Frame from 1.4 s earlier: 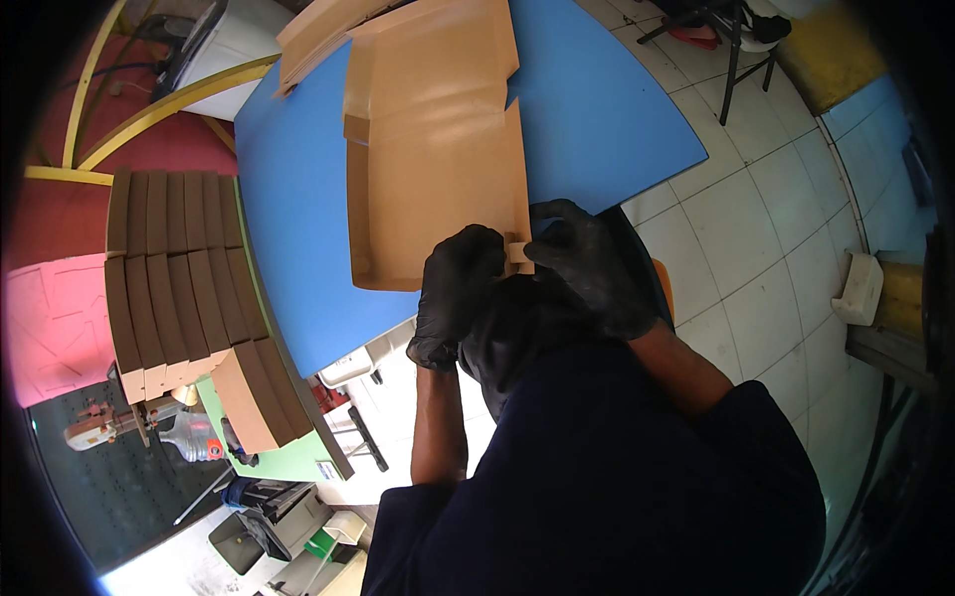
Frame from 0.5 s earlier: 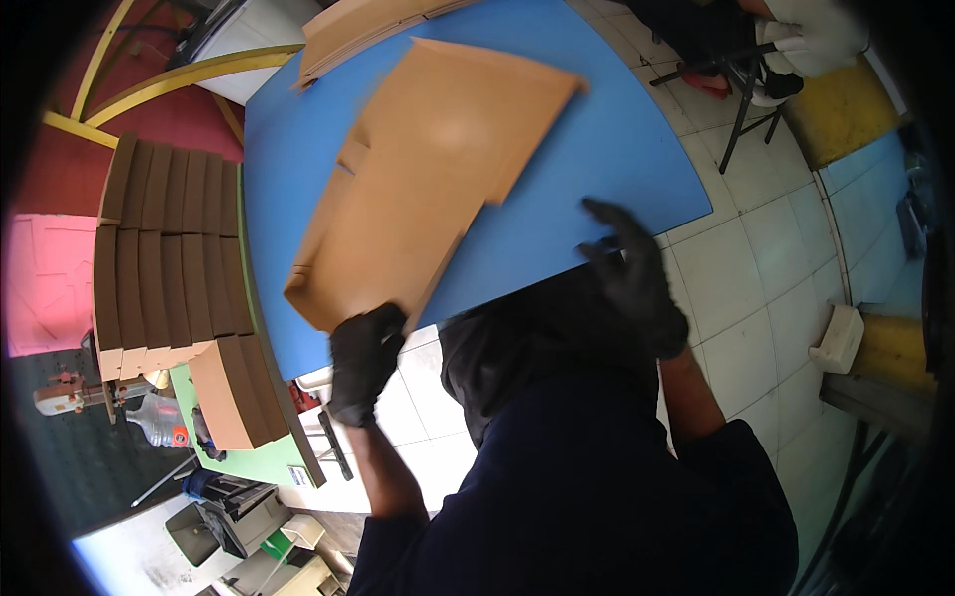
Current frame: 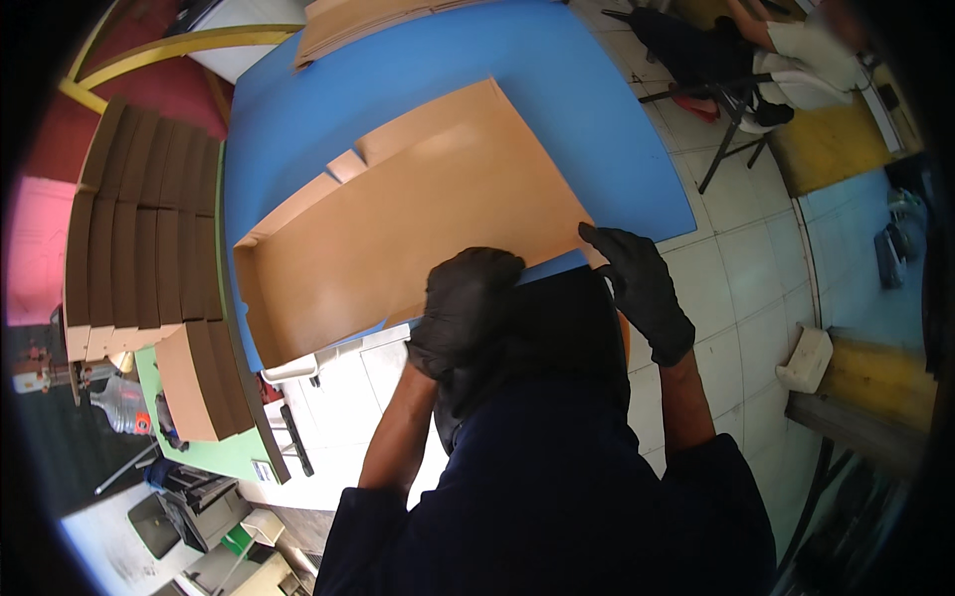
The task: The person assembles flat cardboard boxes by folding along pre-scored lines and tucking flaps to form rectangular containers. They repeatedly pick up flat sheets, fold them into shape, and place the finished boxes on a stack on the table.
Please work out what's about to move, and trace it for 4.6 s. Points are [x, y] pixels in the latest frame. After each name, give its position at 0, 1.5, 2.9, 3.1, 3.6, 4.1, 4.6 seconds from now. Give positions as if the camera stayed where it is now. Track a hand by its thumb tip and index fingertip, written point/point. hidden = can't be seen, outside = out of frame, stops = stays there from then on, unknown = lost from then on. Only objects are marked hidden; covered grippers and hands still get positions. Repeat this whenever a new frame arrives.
brown cardboard box with hinged lid: [400, 231] [437, 208] [424, 220] [425, 213] [453, 192] [437, 165] [426, 156]
left hand: [507, 283]/[513, 266] [590, 228]/[586, 221] [579, 218]/[576, 215] [581, 228]/[580, 219] [473, 364]/[490, 351] [378, 305]/[400, 278] [511, 337]/[504, 335]
right hand: [618, 265]/[585, 231] [587, 257]/[598, 236] [590, 265]/[609, 233] [620, 247]/[635, 219] [624, 234]/[627, 218] [593, 251]/[600, 241] [536, 280]/[537, 269]

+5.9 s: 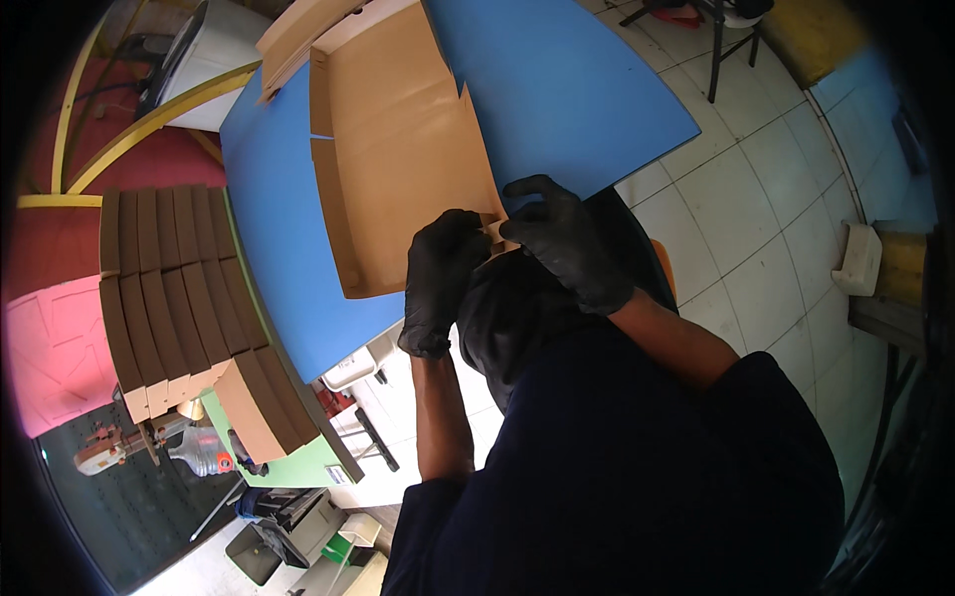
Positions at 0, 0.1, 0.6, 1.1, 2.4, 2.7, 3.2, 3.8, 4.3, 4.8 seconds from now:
brown cardboard box with hinged lid: [395, 127] [394, 126] [390, 127] [419, 137] [471, 210] [482, 214] [403, 90] [374, 146] stops
left hand: [481, 239]/[479, 228] [483, 241]/[482, 230] [489, 241]/[485, 227] [390, 222]/[356, 216] [400, 246]/[397, 234] [418, 273]/[416, 264] [385, 164]/[355, 155] [452, 115]/[456, 115] [436, 115]/[444, 120] [437, 119]/[443, 123]
right hand: [504, 225]/[508, 195] [497, 229]/[498, 198] [504, 215]/[499, 187] [572, 206]/[572, 168] [525, 143]/[524, 110] [564, 173]/[571, 147] [488, 79]/[489, 70] [462, 119]/[455, 99] [460, 111]/[456, 102] [455, 114]/[455, 100]

